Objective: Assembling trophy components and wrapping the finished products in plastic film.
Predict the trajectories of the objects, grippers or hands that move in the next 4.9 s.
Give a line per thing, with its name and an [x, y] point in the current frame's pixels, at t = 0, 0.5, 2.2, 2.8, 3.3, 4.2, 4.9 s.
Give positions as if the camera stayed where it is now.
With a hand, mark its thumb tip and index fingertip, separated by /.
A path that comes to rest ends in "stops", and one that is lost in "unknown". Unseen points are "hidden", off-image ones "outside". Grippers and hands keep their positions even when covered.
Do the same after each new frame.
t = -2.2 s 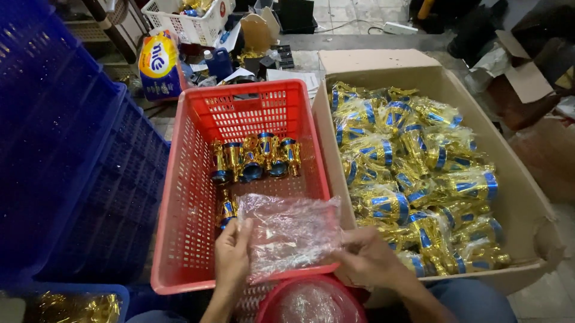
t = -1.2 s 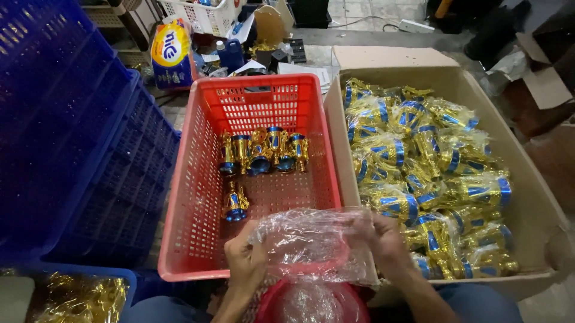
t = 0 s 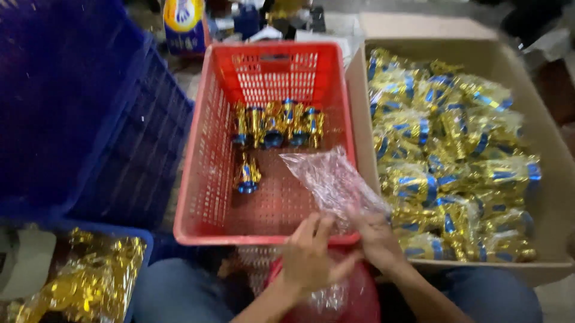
clear plastic bag: [334, 184] [316, 198] hidden [280, 196] [310, 155] [282, 183] [298, 180]
gold and blue trophy cup: [288, 113] [288, 113] [301, 105] [300, 194] [296, 187] [312, 201] [315, 202]
gold trophy lid: hidden hidden [288, 86] [292, 161] [289, 200] [327, 171] [331, 181]
left hand: [355, 250]/[333, 221] [300, 214]/[296, 203] unknown
right hand: [349, 205]/[360, 241] [342, 143]/[348, 171] [290, 87]/[301, 88] [302, 156]/[305, 147] [312, 194]/[311, 198] [328, 199]/[344, 183] [325, 220]/[336, 173]

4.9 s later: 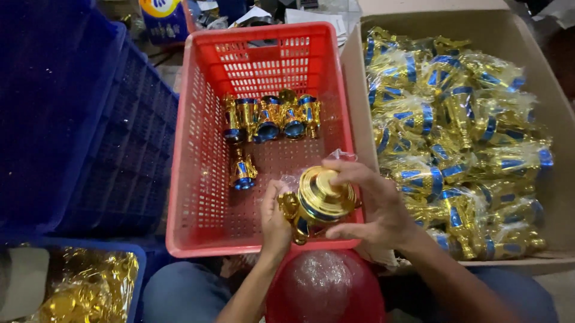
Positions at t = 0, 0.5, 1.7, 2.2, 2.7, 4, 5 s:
clear plastic bag: [292, 184] [293, 193] [292, 185] [316, 189] [346, 156] [309, 180] [330, 197]
gold and blue trophy cup: [310, 214] [368, 173] [315, 196] [306, 194] [341, 157] [301, 186] [333, 200]
gold trophy lid: [326, 190] [407, 157] [317, 181] [304, 184] [380, 147] [291, 174] [331, 175]
left hand: [286, 187]/[291, 197] [269, 175]/[265, 189] [294, 188]/[288, 206] [334, 212]/[328, 220] [355, 208]/[330, 205] [310, 185]/[311, 194] [323, 204]/[294, 181]
right hand: [321, 233]/[331, 182] [356, 198]/[421, 146] [309, 206]/[311, 183] [307, 202]/[303, 189] [344, 175]/[386, 149] [315, 199]/[312, 185] [352, 170]/[346, 170]

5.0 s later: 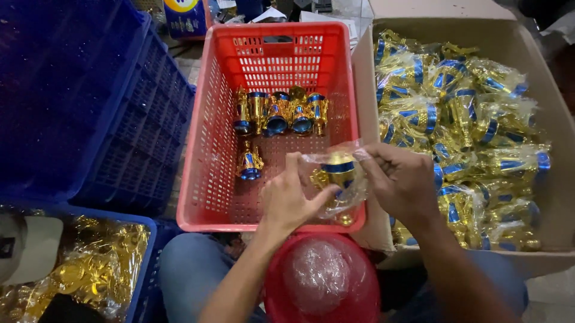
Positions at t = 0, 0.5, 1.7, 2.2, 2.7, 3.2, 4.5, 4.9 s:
clear plastic bag: [337, 179] [316, 183] [318, 186] [354, 199] [323, 226] [319, 240] [300, 266] [303, 238]
gold and blue trophy cup: [340, 182] [312, 186] [315, 197] [355, 211] [323, 235] [319, 243] [294, 269] [299, 251]
gold trophy lid: [339, 159] [310, 154] [318, 161] [349, 168] hidden hidden hidden [302, 201]
left hand: [329, 187]/[303, 165] [268, 182]/[275, 178] [272, 182]/[263, 176] [296, 175]/[299, 177] [334, 210]/[328, 190] [325, 201]/[331, 198] [320, 203]/[338, 174] [323, 214]/[334, 191]
right hand: [360, 153]/[353, 153] [382, 162]/[379, 163] [375, 177]/[379, 160] [393, 146]/[376, 150] [325, 193]/[324, 193] [323, 213]/[338, 200] [305, 226]/[303, 237] [306, 235]/[310, 241]

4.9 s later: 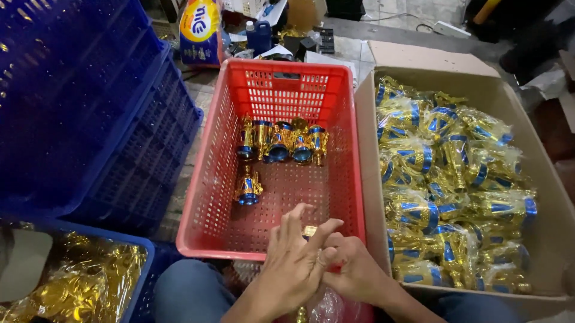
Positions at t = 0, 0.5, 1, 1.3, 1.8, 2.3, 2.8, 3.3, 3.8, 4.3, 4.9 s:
clear plastic bag: [310, 269] [323, 282] [333, 262] [330, 261] [328, 253] [332, 261] [332, 243] [323, 251] [324, 249] [328, 256] [328, 254]
gold and blue trophy cup: [305, 283] [324, 291] [335, 269] [331, 264] [329, 260] [333, 263] [334, 252] [324, 253] [324, 251] [328, 261] [328, 256]
gold trophy lid: [310, 231] [322, 226] [334, 221] [331, 217] [333, 212] [333, 218] [338, 205] [328, 210] [331, 210] [329, 215] [327, 212]
left hand: [333, 246]/[341, 224] [332, 247]/[332, 245] [318, 240]/[325, 228] [329, 240]/[333, 237] [323, 233]/[327, 229] [331, 245]/[334, 239] [320, 224]/[325, 231] [322, 228]/[321, 235] [323, 229]/[322, 230] [327, 227]/[330, 228] [324, 226]/[321, 235]
right hand: [312, 266]/[316, 272] [314, 270]/[320, 285] [331, 245]/[328, 247] [329, 245]/[325, 246] [331, 237]/[332, 238] [329, 238]/[329, 240] [332, 226]/[335, 218] [329, 224]/[321, 222] [326, 231]/[317, 224] [331, 250]/[335, 245] [333, 232]/[342, 232]

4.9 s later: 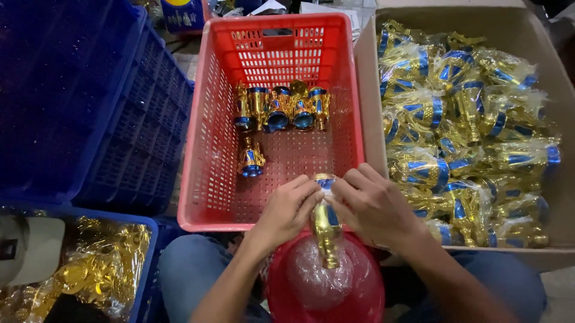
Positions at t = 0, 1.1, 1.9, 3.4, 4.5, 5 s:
clear plastic bag: [326, 220] [333, 205] [334, 202] [341, 206] [332, 189] [343, 198]
gold and blue trophy cup: [327, 223] [334, 207] [337, 204] [343, 209] [334, 192] [345, 202]
gold trophy lid: [323, 178] [320, 167] [318, 168] [319, 174] [320, 170] [329, 165]
left hand: [321, 193]/[319, 202] [322, 179]/[318, 190] [328, 188]/[321, 197] [329, 189]/[328, 190] stops
right hand: [331, 197]/[340, 197] [336, 193]/[332, 185] [332, 195]/[337, 203] [330, 194]/[336, 183] [329, 193]/[328, 190] [339, 195]/[335, 196]

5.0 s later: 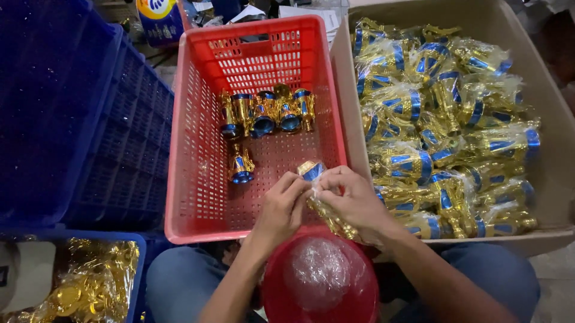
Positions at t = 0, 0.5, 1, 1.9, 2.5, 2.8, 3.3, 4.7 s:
clear plastic bag: [325, 199] [326, 205] [318, 194] [428, 187] [521, 191] [524, 192] [526, 196] hidden
gold and blue trophy cup: [327, 203] [327, 207] [318, 196] [429, 187] [522, 189] [527, 191] [541, 193] hidden
gold trophy lid: [307, 168] [301, 174] [308, 164] [469, 173] [563, 182] [568, 182] [574, 193] hidden
left hand: [310, 191]/[312, 192] [311, 193]/[313, 195] [301, 176]/[298, 181] [319, 198]/[324, 185] [302, 185]/[312, 183] [302, 185]/[309, 183] [330, 204]/[327, 204] [273, 217]/[269, 218]
right hand: [322, 196]/[318, 197] [319, 202]/[316, 199] [320, 208]/[330, 211] [433, 195]/[449, 148] [556, 196]/[556, 174] [539, 179]/[539, 173] [483, 192]/[486, 196] [312, 224]/[304, 217]

